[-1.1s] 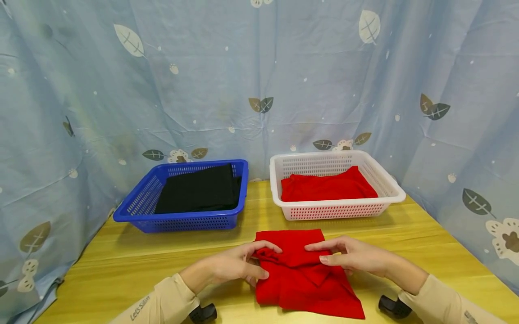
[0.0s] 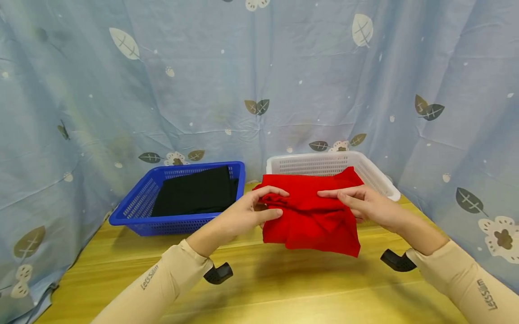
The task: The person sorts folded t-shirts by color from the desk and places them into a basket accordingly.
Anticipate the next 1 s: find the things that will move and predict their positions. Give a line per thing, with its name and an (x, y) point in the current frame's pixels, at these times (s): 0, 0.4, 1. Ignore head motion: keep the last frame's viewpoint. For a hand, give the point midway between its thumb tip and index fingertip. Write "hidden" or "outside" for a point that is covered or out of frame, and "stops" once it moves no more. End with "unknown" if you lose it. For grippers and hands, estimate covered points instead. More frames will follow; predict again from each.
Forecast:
folded red t-shirt: (310, 212) (317, 188) hidden
left hand: (284, 204) (293, 178) unknown
right hand: (324, 197) (331, 169) unknown

